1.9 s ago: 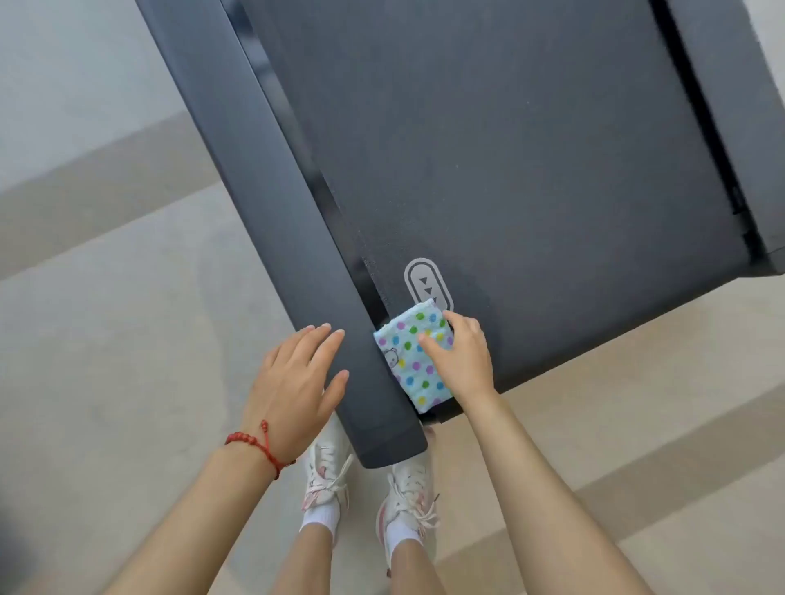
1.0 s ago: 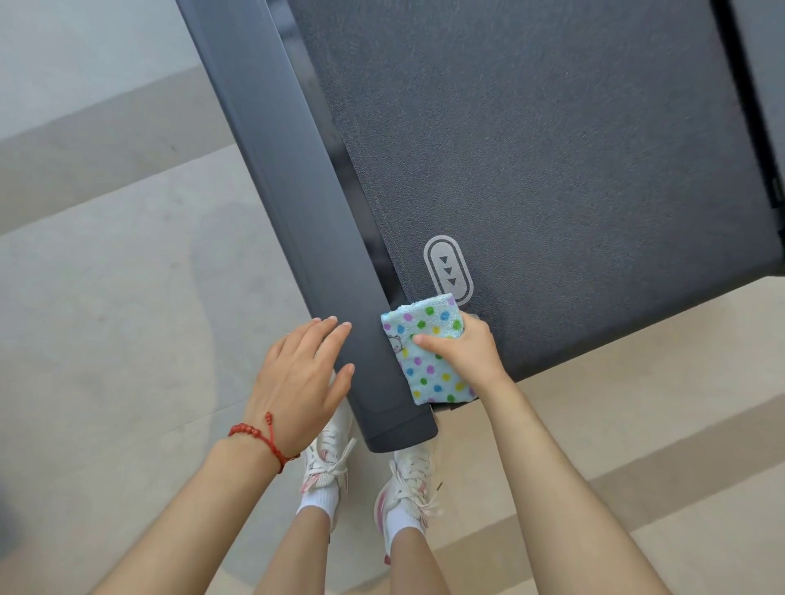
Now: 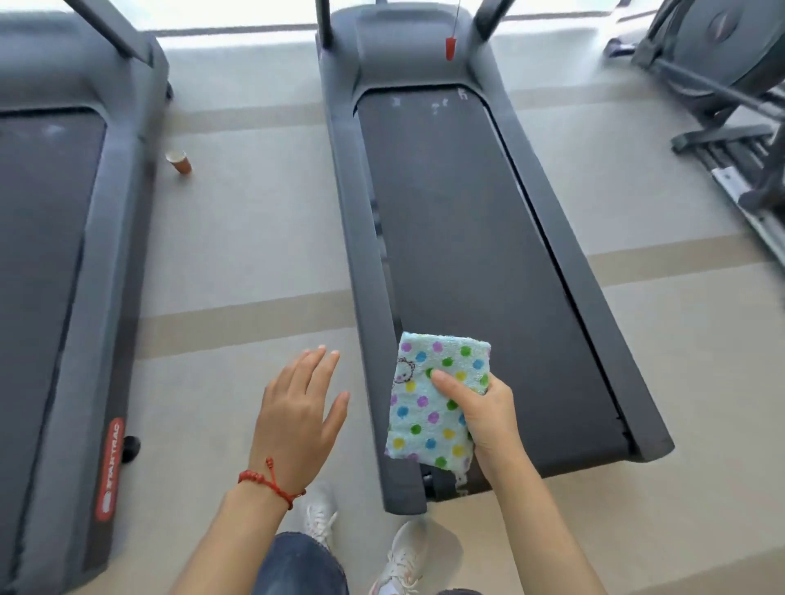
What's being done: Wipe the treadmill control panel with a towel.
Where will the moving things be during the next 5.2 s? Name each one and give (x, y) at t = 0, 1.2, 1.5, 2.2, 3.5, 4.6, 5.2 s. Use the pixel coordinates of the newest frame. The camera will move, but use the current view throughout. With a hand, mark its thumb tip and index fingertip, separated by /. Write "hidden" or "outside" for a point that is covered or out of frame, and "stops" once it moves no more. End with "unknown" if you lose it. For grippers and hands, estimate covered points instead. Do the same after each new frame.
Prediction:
light blue polka-dot towel: (435, 401) outside outside outside outside outside outside
left hand: (344, 375)/(332, 360) outside outside outside outside outside outside
right hand: (431, 375)/(441, 368) outside outside outside outside outside outside

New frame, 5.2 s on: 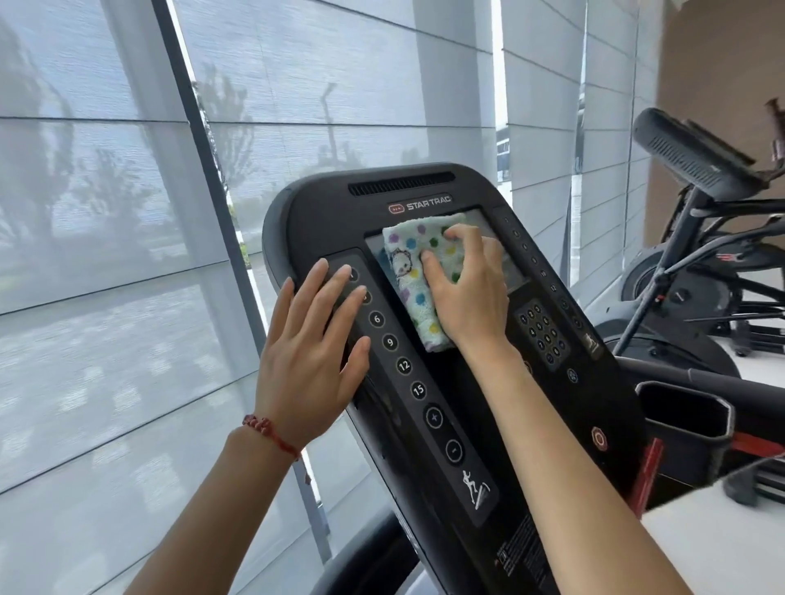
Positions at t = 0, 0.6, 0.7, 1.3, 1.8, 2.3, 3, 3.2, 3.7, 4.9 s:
light blue polka-dot towel: (434, 280) (428, 275) (437, 256) (418, 258) (483, 233) (429, 269) (414, 292) (378, 270) (388, 352) (488, 394)
left hand: (362, 327)/(354, 287) (360, 326)/(355, 287) (361, 327)/(356, 286) (358, 325)/(354, 285) (357, 324)/(354, 285) (358, 326)/(354, 284) (358, 325)/(346, 273) (350, 325)/(317, 273) (331, 364)/(311, 307) (416, 419)/(404, 368)
right hand: (427, 249)/(445, 230) (414, 250)/(437, 235) (424, 234)/(444, 221) (403, 249)/(425, 222) (477, 223)/(491, 213) (422, 260)/(431, 240) (406, 279)/(416, 263) (366, 252)/(374, 235) (365, 351)/(395, 308) (477, 386)/(490, 348)

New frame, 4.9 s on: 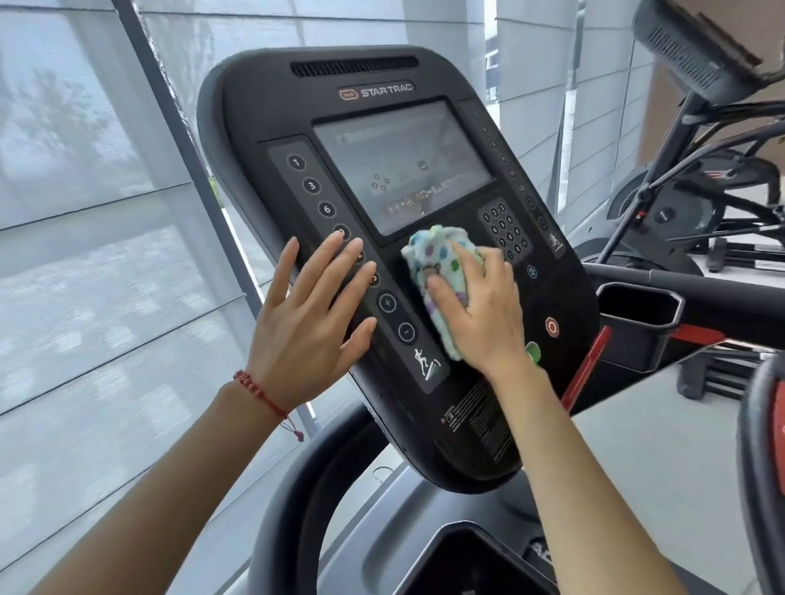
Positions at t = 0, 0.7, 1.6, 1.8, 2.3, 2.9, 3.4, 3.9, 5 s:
light blue polka-dot towel: (444, 282) (440, 363) (521, 233) (497, 212) (556, 238) (470, 105) (547, 221) (551, 281) outside
left hand: (370, 302)/(360, 258) (372, 298)/(359, 258) (406, 327)/(399, 288) (406, 329)/(401, 291) (377, 276)/(365, 241) (376, 275)/(368, 245) (372, 274)/(369, 244) (367, 295)/(351, 248) outside
right hand: (431, 273)/(449, 241) (430, 359)/(445, 317) (522, 216)/(541, 219) (494, 196)/(509, 194) (563, 226)/(578, 240) (471, 98)/(489, 101) (546, 211)/(561, 213) (551, 269)/(569, 268) outside/(297, 531)

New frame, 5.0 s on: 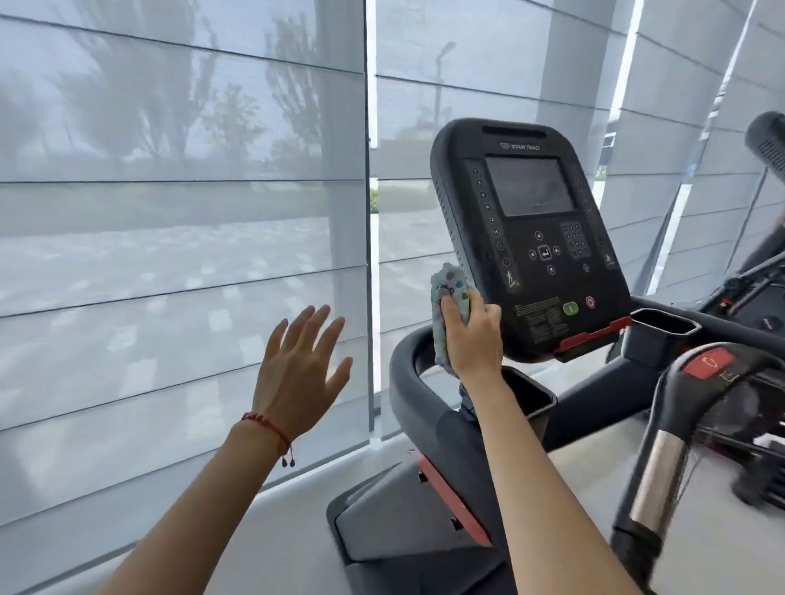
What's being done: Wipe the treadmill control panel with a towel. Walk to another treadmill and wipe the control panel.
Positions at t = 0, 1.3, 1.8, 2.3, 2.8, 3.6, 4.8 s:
light blue polka-dot towel: (450, 312) outside hidden hidden hidden hidden hidden
left hand: (347, 355)/(334, 329) outside unknown
right hand: (447, 294)/(461, 287) outside unknown

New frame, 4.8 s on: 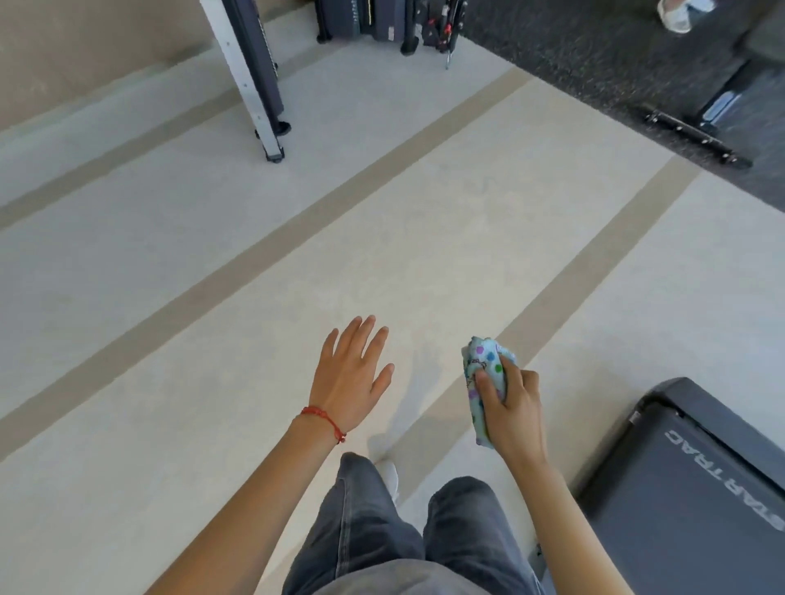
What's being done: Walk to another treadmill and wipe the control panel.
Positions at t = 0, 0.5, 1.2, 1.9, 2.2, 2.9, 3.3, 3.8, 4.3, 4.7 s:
light blue polka-dot towel: (486, 385) (597, 318) (722, 197) outside outside outside outside outside outside outside
left hand: (387, 360)/(378, 338) (510, 271)/(503, 260) (656, 150)/(645, 148) outside/(781, 101) outside outside outside outside outside outside
right hand: (482, 372)/(499, 356) (599, 301)/(613, 302) (729, 181)/(737, 191) outside outside outside outside outside outside outside

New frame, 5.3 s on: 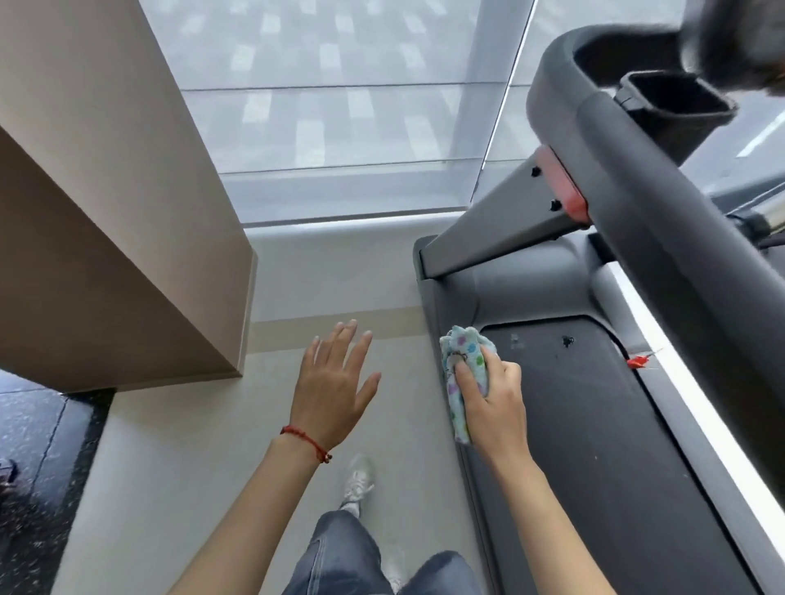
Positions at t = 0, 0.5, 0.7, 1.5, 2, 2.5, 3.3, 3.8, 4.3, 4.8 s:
light blue polka-dot towel: (465, 377) (493, 178) (544, 79) outside outside outside outside outside outside outside
left hand: (375, 368)/(363, 336) (418, 174)/(414, 152) (462, 101)/(460, 77) outside outside outside outside outside outside outside
right hand: (461, 361)/(469, 345) (491, 153)/(509, 144) (543, 48)/(569, 38) outside outside outside outside outside outside outside

